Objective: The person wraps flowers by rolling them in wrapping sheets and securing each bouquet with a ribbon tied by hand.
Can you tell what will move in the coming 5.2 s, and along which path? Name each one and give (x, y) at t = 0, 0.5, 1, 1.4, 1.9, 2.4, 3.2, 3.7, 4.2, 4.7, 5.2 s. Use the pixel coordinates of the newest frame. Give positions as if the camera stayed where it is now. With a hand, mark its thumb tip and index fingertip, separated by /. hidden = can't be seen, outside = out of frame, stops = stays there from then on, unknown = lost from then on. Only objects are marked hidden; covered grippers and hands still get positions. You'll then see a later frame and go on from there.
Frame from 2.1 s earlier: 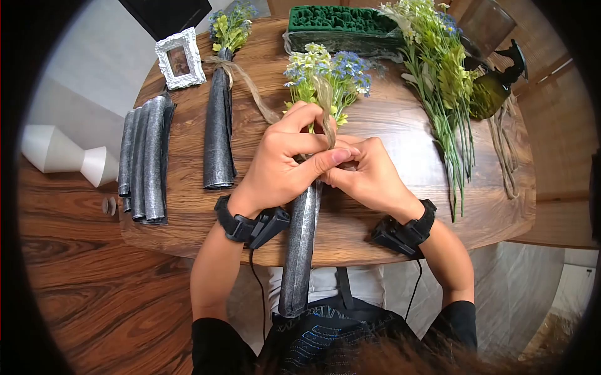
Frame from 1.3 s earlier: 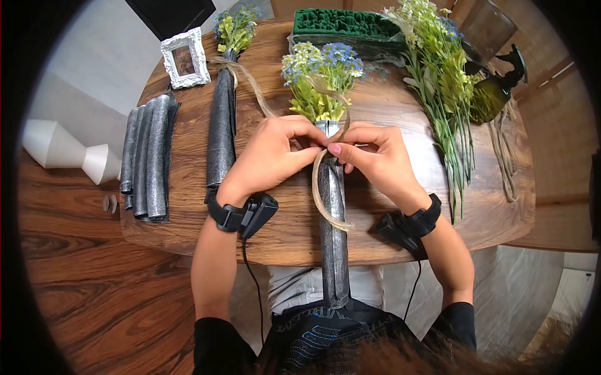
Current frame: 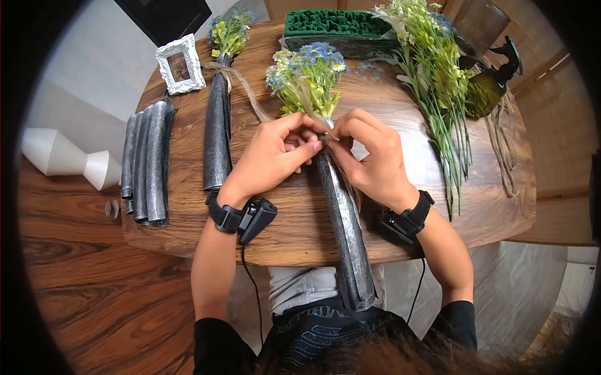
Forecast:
bouquet wrapped in silver-gray sheet: (330, 171) (328, 171) (324, 176) (325, 168) (331, 163) (331, 168) (334, 147) (266, 55) (252, 85) (249, 83) (246, 91)
tan jute ribbon: (325, 137) (323, 137) (319, 136) (316, 131) (326, 140) (329, 151) (331, 130) (255, 16) (251, 64) stops
left hand: (319, 146)/(323, 142) (315, 145)/(316, 137) (313, 139)/(311, 133) (286, 133)/(280, 131) (309, 146)/(302, 143) (305, 158)/(295, 152) (264, 119)/(261, 131) (330, 253)/(319, 243) (337, 282)/(339, 262) (346, 252)/(352, 245) (337, 134)/(368, 173)
right hand: (335, 144)/(340, 137) (334, 143)/(340, 140) (333, 143)/(336, 138) (349, 125)/(341, 122) (361, 109)/(344, 122) (364, 102)/(366, 136) (328, 155)/(342, 156) (250, 39)/(267, 45) (246, 67)/(267, 75) (248, 68)/(267, 85) (330, 120)/(324, 142)

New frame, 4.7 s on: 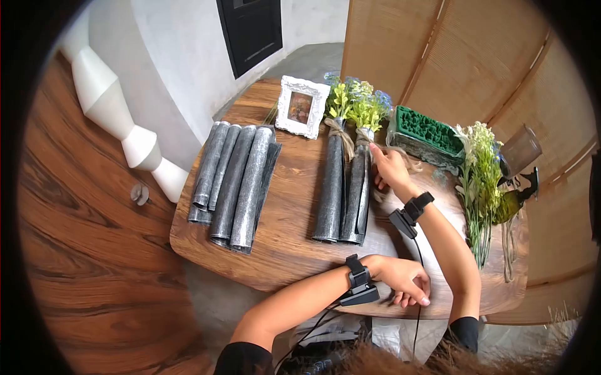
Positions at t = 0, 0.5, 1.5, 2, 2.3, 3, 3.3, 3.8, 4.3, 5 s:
silver-gray wrapping sheet: (252, 187) (252, 187) (252, 187) (252, 187) (252, 187) (253, 181) (254, 183) (400, 211) (422, 232) (420, 240)
left hand: (424, 304)/(420, 301) (433, 229)/(437, 256) (415, 200)/(430, 227) (424, 213)/(438, 239) (433, 232)/(439, 246) (272, 205)/(247, 193) (270, 198)/(244, 189) (423, 227)/(414, 219) (434, 252)/(424, 237) (434, 260)/(419, 240)
right hand: (370, 148)/(375, 166) (424, 216)/(411, 228) (446, 214)/(419, 218) (447, 225)/(422, 226) (443, 227)/(426, 231) (439, 240)/(425, 253) (439, 241)/(425, 253) (439, 240)/(426, 246) (436, 239)/(428, 233) (430, 248)/(424, 237)

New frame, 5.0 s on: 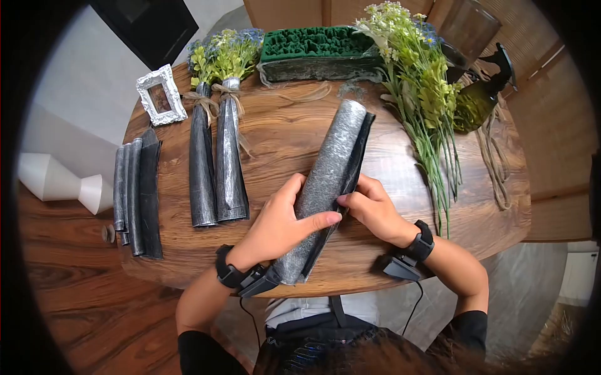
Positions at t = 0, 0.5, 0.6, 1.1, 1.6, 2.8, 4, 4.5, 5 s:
silver-gray wrapping sheet: (325, 189) (317, 193) (317, 194) (326, 189) (321, 184) (292, 182) hidden (292, 184) (296, 185)
left hand: (339, 220)/(318, 192) (314, 206)/(307, 169) (306, 195)/(299, 162) (296, 177)/(287, 160) (280, 171)/(278, 156) (283, 168)/(283, 160) unknown
right hand: (339, 199)/(327, 184) (339, 207)/(326, 174) (340, 205)/(328, 172) (358, 185)/(351, 160) (407, 144)/(400, 143) (459, 141)/(461, 150) (454, 142)/(455, 153) (452, 149)/(456, 156) (451, 146)/(457, 155)

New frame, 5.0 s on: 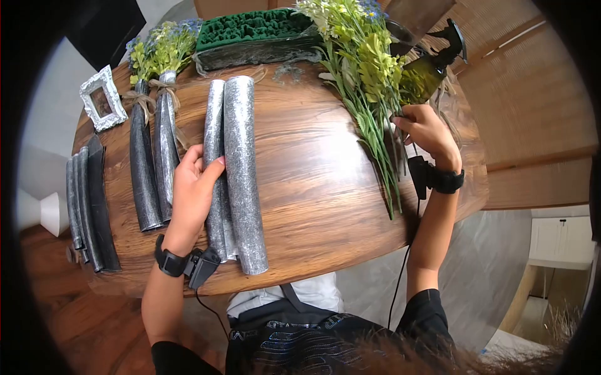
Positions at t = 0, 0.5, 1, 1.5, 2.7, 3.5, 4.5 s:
silver-gray wrapping sheet: (235, 173) (233, 173) (232, 178) (245, 207) (231, 208) (227, 198) (256, 223)
bunch of blue, white and green flowers: (378, 69) (373, 66) (368, 22) (201, 32) (212, 80) (232, 63) (206, 113)
left hand: (222, 157)/(222, 149) (221, 159)/(220, 151) (217, 159)/(214, 146) (229, 176)/(205, 152) (200, 186)/(185, 150) (190, 186)/(178, 141) (222, 199)/(202, 161)
right hand: (395, 120)/(403, 129) (384, 122)/(392, 129) (413, 98)/(408, 110) (232, 145)/(235, 135) (238, 157)/(245, 153) (253, 129)/(253, 137) (238, 185)/(245, 188)

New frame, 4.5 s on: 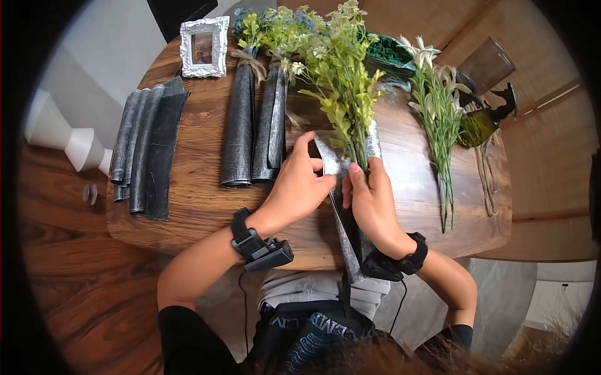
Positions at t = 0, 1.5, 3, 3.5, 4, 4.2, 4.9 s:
silver-gray wrapping sheet: (352, 206) (362, 205) (356, 215) (358, 214) (366, 213) (367, 213) (376, 214)
bunch of blue, white and green flowers: (347, 98) (327, 115) stops
left hand: (328, 176)/(312, 139) (333, 173)/(330, 165) (340, 163)/(319, 153) stops
right hand: (352, 167)/(352, 173) (346, 191)/(361, 196) (344, 192)/(356, 175) (378, 185)/(379, 153) (394, 190)/(396, 159) (393, 192)/(407, 155) (422, 193)/(438, 160)

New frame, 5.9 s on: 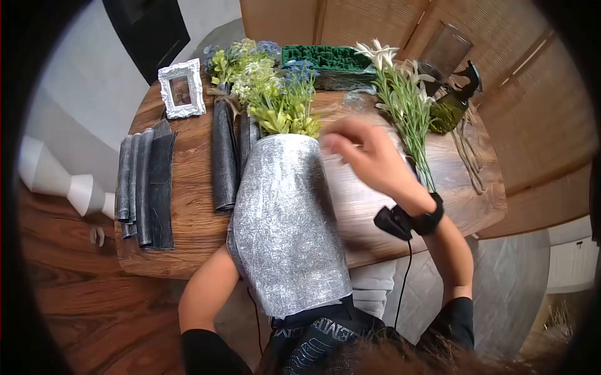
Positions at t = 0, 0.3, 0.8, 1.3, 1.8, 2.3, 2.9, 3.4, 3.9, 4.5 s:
silver-gray wrapping sheet: (289, 223) (283, 226) (288, 228) (293, 226) (289, 226) (295, 225) (311, 202) (327, 193) (327, 197) (336, 199)
bunch of blue, white and green flowers: (286, 120) (287, 121) (309, 121) (321, 119) (320, 120) (327, 115) (346, 102) (371, 94) (378, 103) (386, 104)
left hand: (296, 173)/(297, 164) (280, 170)/(284, 163) (281, 155)/(290, 153) (276, 148)/(293, 150) (256, 143)/(282, 148) (239, 141)/(273, 147) (228, 127)/(272, 133) (267, 134)/(276, 137) (270, 135)/(279, 139) (274, 136)/(283, 142)
right hand: (327, 150)/(322, 148) (312, 157)/(311, 173) (313, 164)/(302, 160) (320, 157)/(304, 157) (316, 161)/(300, 159) (319, 159)/(304, 159) (342, 146)/(331, 136) (369, 134)/(351, 130) (359, 149)/(345, 141) (373, 141)/(357, 140)

